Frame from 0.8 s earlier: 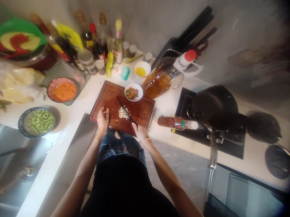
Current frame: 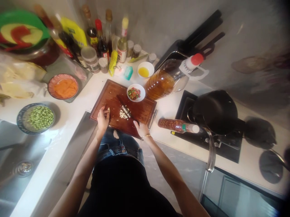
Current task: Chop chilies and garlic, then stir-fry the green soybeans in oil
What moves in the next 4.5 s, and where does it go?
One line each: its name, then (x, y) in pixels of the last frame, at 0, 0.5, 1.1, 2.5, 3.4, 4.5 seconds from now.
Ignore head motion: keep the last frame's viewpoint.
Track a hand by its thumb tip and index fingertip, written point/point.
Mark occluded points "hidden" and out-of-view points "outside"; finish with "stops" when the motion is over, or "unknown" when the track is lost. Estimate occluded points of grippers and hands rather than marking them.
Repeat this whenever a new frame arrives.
black cleaver: (126, 110) (126, 110) (126, 118) (124, 116) (128, 110) (136, 118)
small pale garlic scrap: (107, 111) (107, 110) (106, 112) (110, 116) (111, 117) hidden
left hand: (108, 113)/(105, 107) (108, 113)/(105, 106) (106, 116)/(101, 111) (109, 119)/(105, 114) (111, 120)/(107, 114) (125, 113)/(125, 108)
right hand: (134, 121)/(134, 122) (134, 121)/(135, 122) (131, 125)/(133, 126) (132, 124)/(134, 125) (136, 120)/(138, 121) (142, 130)/(136, 140)

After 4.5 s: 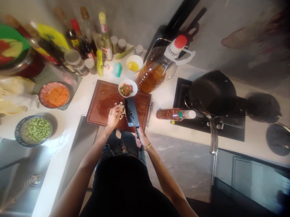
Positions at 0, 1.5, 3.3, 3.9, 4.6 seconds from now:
black cleaver: (132, 115) (134, 124) hidden (136, 100) (137, 106)
chopped garlic: (121, 110) (121, 109) (123, 114) (131, 94) (129, 88)
small pale garlic scrap: hidden (107, 98) (117, 115) hidden hidden
left hand: (120, 111)/(120, 106) (105, 99)/(102, 91) (112, 118)/(112, 111) (131, 99)/(134, 89) (132, 94)/(135, 86)
right hand: (140, 125)/(136, 136) (135, 141)/(130, 144) unknown

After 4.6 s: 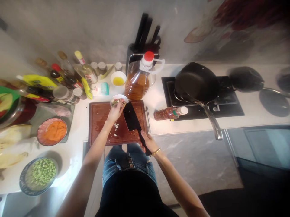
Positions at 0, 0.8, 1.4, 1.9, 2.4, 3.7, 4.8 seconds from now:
black cleaver: (132, 119) (130, 133) (126, 131) (126, 130) (125, 129) (124, 131) (127, 119)
chopped garlic: (120, 103) (121, 103) (121, 103) (121, 103) (121, 103) (121, 103) (123, 109)
small pale garlic scrap: hidden hidden (117, 129) (116, 123) (115, 117) (120, 120) (125, 117)
left hand: (124, 108)/(124, 101) (115, 125)/(115, 118) (117, 132)/(110, 127) (116, 126)/(111, 121) (116, 120)/(113, 114) (119, 122)/(116, 115) (122, 122)/(122, 114)
right hand: (140, 128)/(139, 139) (132, 147)/(130, 153) (127, 146)/(125, 152) (126, 145)/(123, 151) (125, 143)/(122, 150) (126, 144)/(123, 151) (131, 134)/(128, 140)

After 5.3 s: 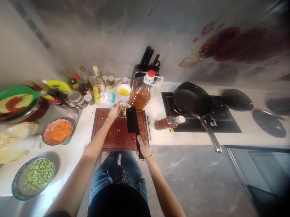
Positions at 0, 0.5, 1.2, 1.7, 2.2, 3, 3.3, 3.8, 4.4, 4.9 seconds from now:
black cleaver: (133, 122) (128, 136) (137, 137) (138, 124) (138, 123) (113, 165) (72, 213) outside outside outside
wooden cutting board: (120, 129) (120, 129) (120, 129) (120, 129) (123, 132) (96, 212) outside outside outside outside
white bowl of chopped chilies: (124, 110) (124, 110) (121, 103) stops
chopped garlic: (123, 112) (123, 112) (121, 103) (121, 103) (121, 103) (121, 103) (121, 103) (121, 103) hidden hidden
left hand: (122, 108)/(122, 101) (106, 125)/(102, 119) (118, 102)/(112, 96) (87, 135)/(81, 134) (95, 148)/(90, 153) outside outside unknown
right hand: (138, 134)/(136, 141) (139, 150)/(142, 149) (149, 151)/(149, 149) (151, 134)/(150, 132) (150, 132)/(149, 132) (128, 177)/(131, 176) outside outside outside outside

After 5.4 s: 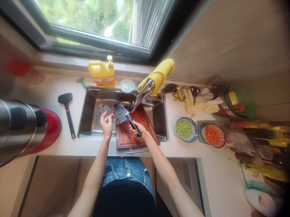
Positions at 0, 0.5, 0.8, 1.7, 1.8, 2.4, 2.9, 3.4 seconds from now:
black cleaver: (124, 115) (127, 119) (114, 104) (123, 114) (122, 115) (127, 119) (126, 114) (129, 126)
left hand: (112, 115)/(108, 112) (115, 106)/(112, 104) (109, 108)/(106, 105) (103, 119)/(103, 116) (104, 119)/(103, 116) (126, 102)/(124, 97) (112, 100)/(105, 97) (117, 114)/(113, 107)
right hand: (132, 120)/(130, 126) (135, 126)/(134, 133) (123, 115)/(124, 114) (131, 122)/(130, 123) (132, 122)/(130, 124) (126, 121)/(126, 128) (129, 127)/(129, 126) (135, 138)/(137, 137)

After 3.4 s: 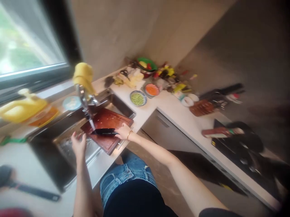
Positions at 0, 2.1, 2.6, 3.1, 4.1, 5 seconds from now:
chrome pull-out faucet spray head: (88, 113) (88, 113) (91, 116) (101, 124) (107, 118) (110, 131)
left hand: (85, 133)/(77, 132) (131, 116)/(127, 114) unknown
right hand: (115, 135)/(117, 133) (180, 99)/(176, 103) (95, 119)/(91, 112) (98, 131)/(100, 128) (105, 123)/(107, 122) (107, 137)/(109, 135)

